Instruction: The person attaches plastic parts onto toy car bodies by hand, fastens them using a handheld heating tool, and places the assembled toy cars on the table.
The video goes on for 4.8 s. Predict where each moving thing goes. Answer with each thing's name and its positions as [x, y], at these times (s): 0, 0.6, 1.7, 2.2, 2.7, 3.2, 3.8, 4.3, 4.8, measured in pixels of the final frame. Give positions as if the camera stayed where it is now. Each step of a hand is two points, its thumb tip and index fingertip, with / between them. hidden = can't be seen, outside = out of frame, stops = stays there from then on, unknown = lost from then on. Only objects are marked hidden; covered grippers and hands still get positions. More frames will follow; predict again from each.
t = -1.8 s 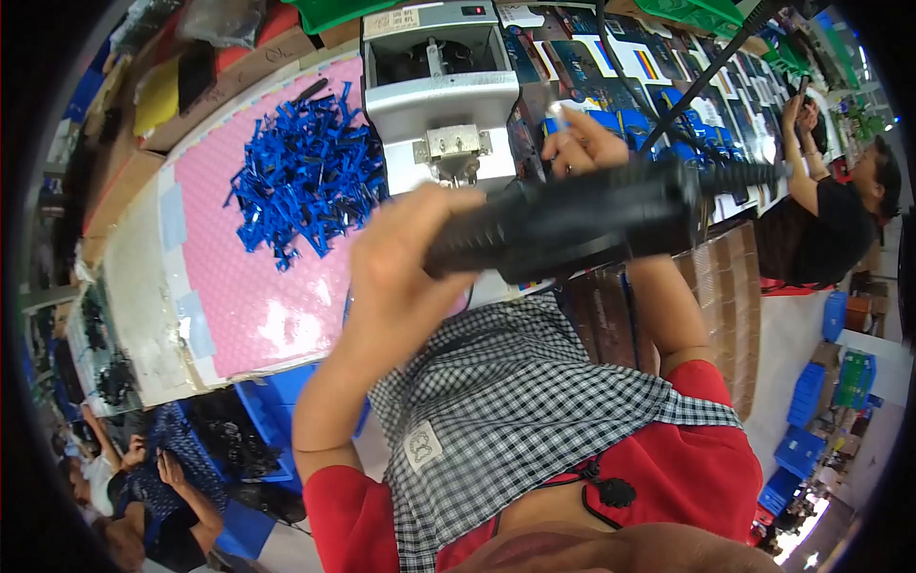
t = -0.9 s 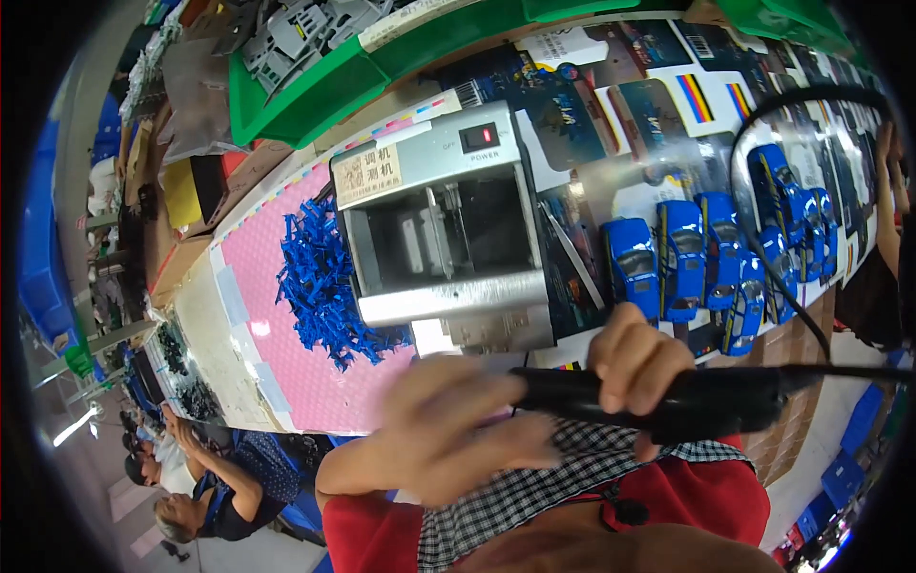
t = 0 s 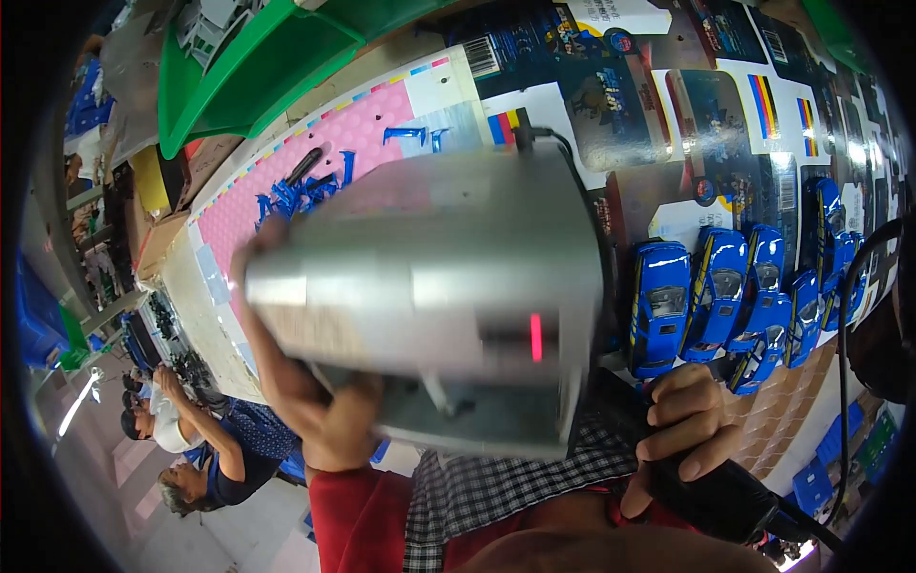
black corded handheld tool: [683, 466] [689, 462] [749, 481] [744, 472] [728, 480] [663, 515] [618, 533] [632, 444] [644, 422]
silver box-shaped feeder machine: [429, 301] [442, 289] [468, 237] [482, 238] [512, 206] [580, 212] [583, 278] [652, 254] [615, 200]
left hand: [370, 368]/[245, 240] [373, 344]/[272, 181] [361, 254]/[276, 111] [372, 255]/[285, 127] [377, 201]/[317, 106] [431, 173]/[371, 52] [402, 264]/[321, 129] [471, 147]/outside [602, 118]/[554, 20]
right hand: [618, 513]/[688, 460] [626, 515]/[684, 468] [725, 463]/[777, 435] [733, 453]/[755, 454] [715, 467]/[744, 454] [659, 543]/[690, 500] outside/[635, 552] [603, 444]/[672, 388] [622, 427]/[662, 355]

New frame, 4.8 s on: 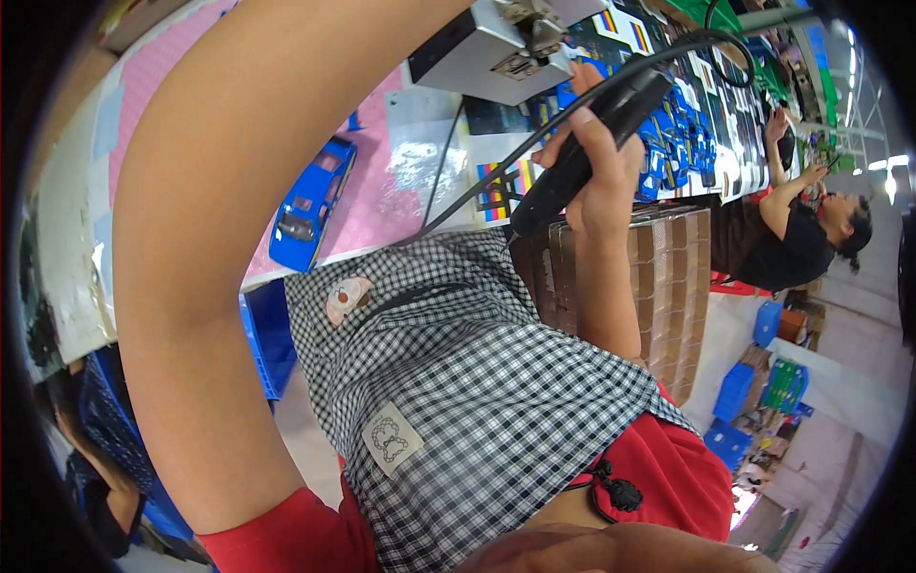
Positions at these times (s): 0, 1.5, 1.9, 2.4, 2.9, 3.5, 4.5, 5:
black corded handheld tool: [590, 149] [565, 132] [600, 169] [658, 241] [657, 249] [622, 233] [570, 121] [587, 165]
silver box-shaped feeder machine: [501, 26] outside [391, 4] [391, 10] [393, 9] outside stops
left hand: outside outside outside outside outside [550, 251]/[556, 174] [328, 176]/[307, 114] [520, 233]/[535, 116]
right hand: [577, 114]/[573, 81] [538, 138]/[535, 118] [561, 177]/[573, 114] [600, 250]/[625, 205] [616, 266]/[627, 211] [586, 241]/[595, 196] [598, 127]/[549, 65] [581, 184]/[550, 126]

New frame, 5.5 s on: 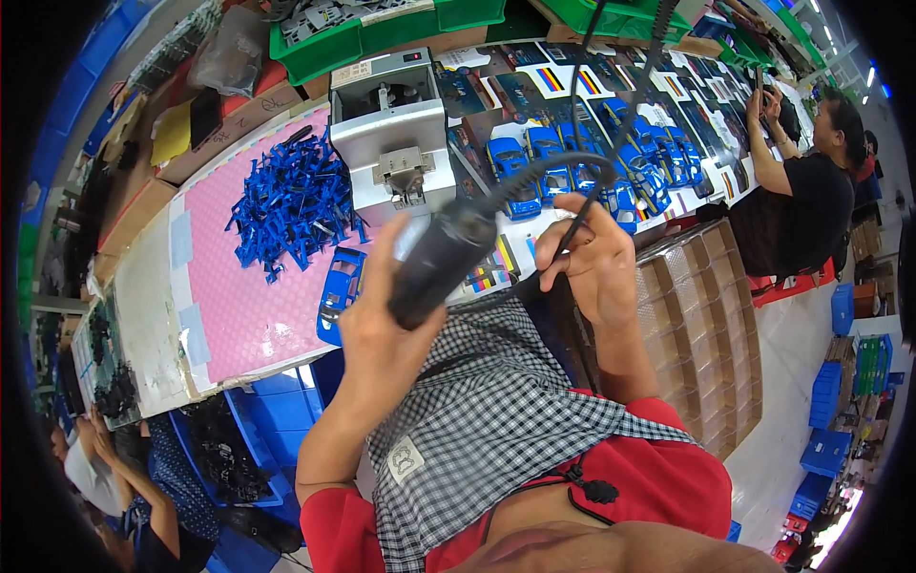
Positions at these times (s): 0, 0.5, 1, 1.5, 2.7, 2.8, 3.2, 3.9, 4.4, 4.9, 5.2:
black corded handheld tool: [441, 264] [594, 295] [547, 218] [350, 216] [454, 138] [438, 134] [424, 160] [374, 180] [381, 174] [534, 42] [497, 150]
blue toy car body: [341, 295] [341, 295] [341, 295] hidden [395, 303] [404, 303] stops
left hand: [437, 297]/[400, 219] [496, 311]/[480, 242] [538, 296]/[519, 214] [357, 301]/[297, 241] [369, 268]/[398, 261] [382, 270]/[415, 265] [383, 260]/[420, 258] [388, 262]/[421, 259] stops
right hand: [623, 239]/[562, 193] [541, 330]/[562, 277] [587, 191]/[565, 159] [472, 248]/[502, 179] [527, 188]/[451, 72] [495, 184]/[429, 81] [490, 188]/[405, 124] [369, 226]/[370, 154] [362, 204]/[375, 154] [573, 33]/[555, 5] [628, 214]/[500, 83]

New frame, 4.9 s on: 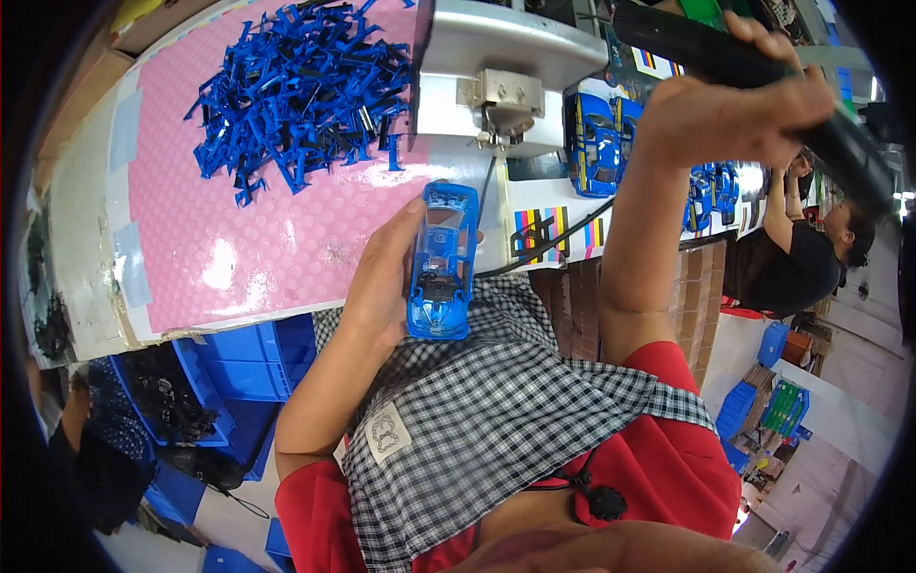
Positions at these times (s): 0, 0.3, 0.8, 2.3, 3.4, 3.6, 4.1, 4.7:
black corded handheld tool: [766, 83] [726, 207] [642, 126] [546, 90] [633, 196] [632, 198] [600, 263] [706, 259]
blue toy car body: [444, 261] [442, 256] [443, 254] [449, 263] [455, 260] [457, 263] [450, 256] [122, 203]
left hand: [423, 201]/[457, 207] [427, 210]/[453, 198] [421, 195]/[453, 198] [440, 209]/[459, 194] [452, 214]/[461, 191] [452, 219]/[463, 197] [448, 219]/[446, 190] [140, 196]/[114, 174]
right hand: [826, 143]/[801, 73] [804, 375]/[821, 205] [724, 150]/[635, 43] [494, 168]/[460, 134] [700, 294]/[650, 149] [678, 288]/[652, 146] [605, 356]/[622, 224] [674, 236]/[696, 228]

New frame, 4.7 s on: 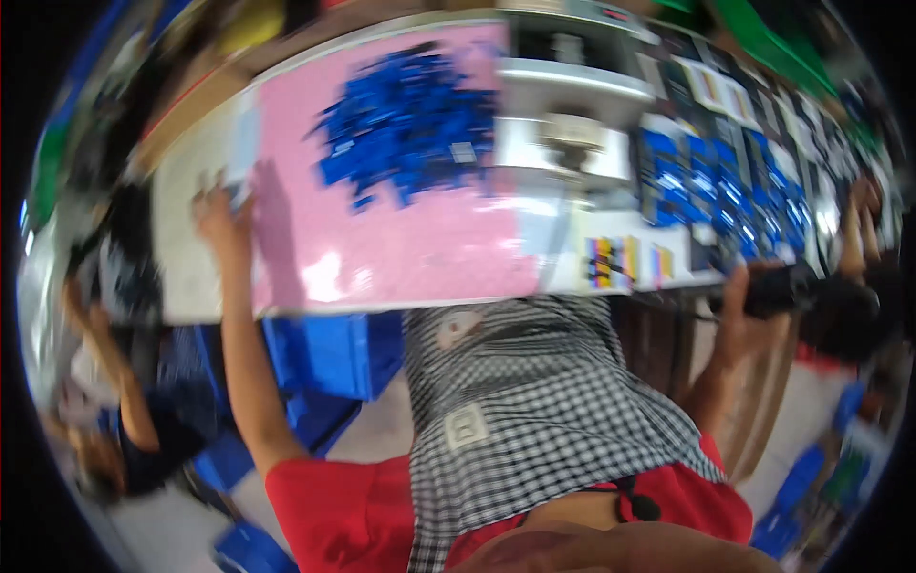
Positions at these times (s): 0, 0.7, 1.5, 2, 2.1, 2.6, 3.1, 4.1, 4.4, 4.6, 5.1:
black corded handheld tool: [769, 291] [769, 293] [745, 281] [615, 234] [619, 228] [671, 244] [632, 246] [636, 267] [639, 265] [640, 268] [638, 273]
blue toy car body: [229, 198] [215, 224] stops
blue toy car body: [661, 179] [657, 175] [480, 242] [462, 235] [456, 232] [452, 253] [468, 248] stops
small blue plastic spoiler: hidden hidden hidden hidden hidden hidden hidden [356, 199] [335, 223] [338, 222] [346, 221]
left hand: [248, 195]/[222, 172] [676, 231]/[663, 150] [455, 276]/[510, 246] [424, 245]/[459, 219] [406, 246]/[448, 215] [448, 256]/[464, 220] [350, 199]/[337, 192] [368, 213]/[363, 192] [352, 214]/[346, 202] [366, 208]/[354, 202] [390, 253]/[386, 241]
right hand: [740, 267]/[760, 259] [752, 256]/[757, 255] [725, 254]/[741, 238] [619, 265]/[617, 191] [614, 236]/[621, 184] [642, 249]/[676, 202] [611, 269]/[633, 208] [614, 293]/[640, 225] [602, 304]/[637, 235] [604, 312]/[636, 235] [600, 328]/[631, 240]

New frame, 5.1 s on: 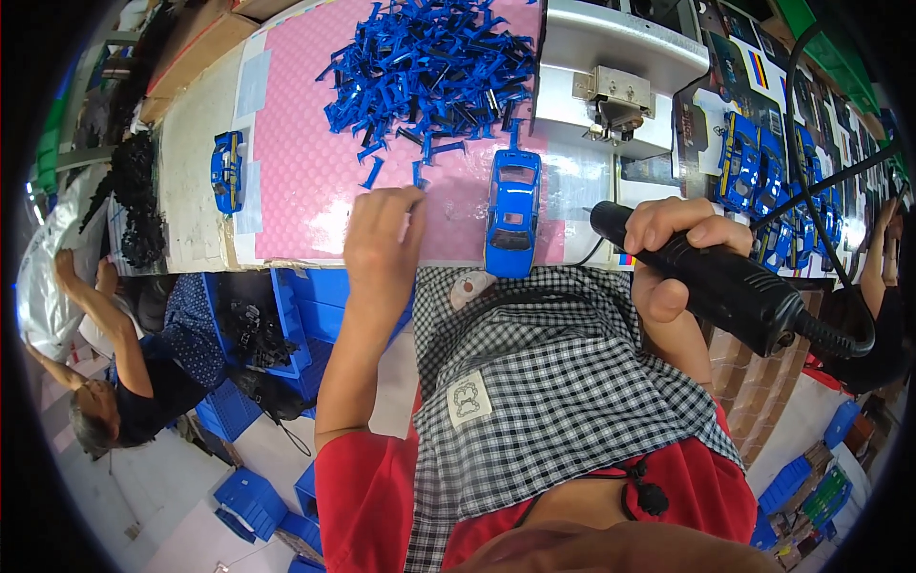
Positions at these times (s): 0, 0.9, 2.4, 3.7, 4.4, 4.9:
black corded handheld tool: [701, 272] [708, 275] [771, 141] [697, 176] [802, 247] [792, 140]
blue toy car body: [512, 213] [514, 212] [547, 237] [548, 240] [481, 248] [536, 247]
left hand: [420, 209]/[417, 196] [510, 157]/[516, 143] [548, 194]/[565, 174] [547, 190]/[567, 175] [477, 212]/[490, 180] [535, 202]/[565, 181]
right hand: [654, 327]/[697, 234] [636, 306]/[695, 234] [846, 214]/[783, 74] [684, 190]/[687, 124] [802, 413]/[848, 222] [856, 173]/[793, 78]

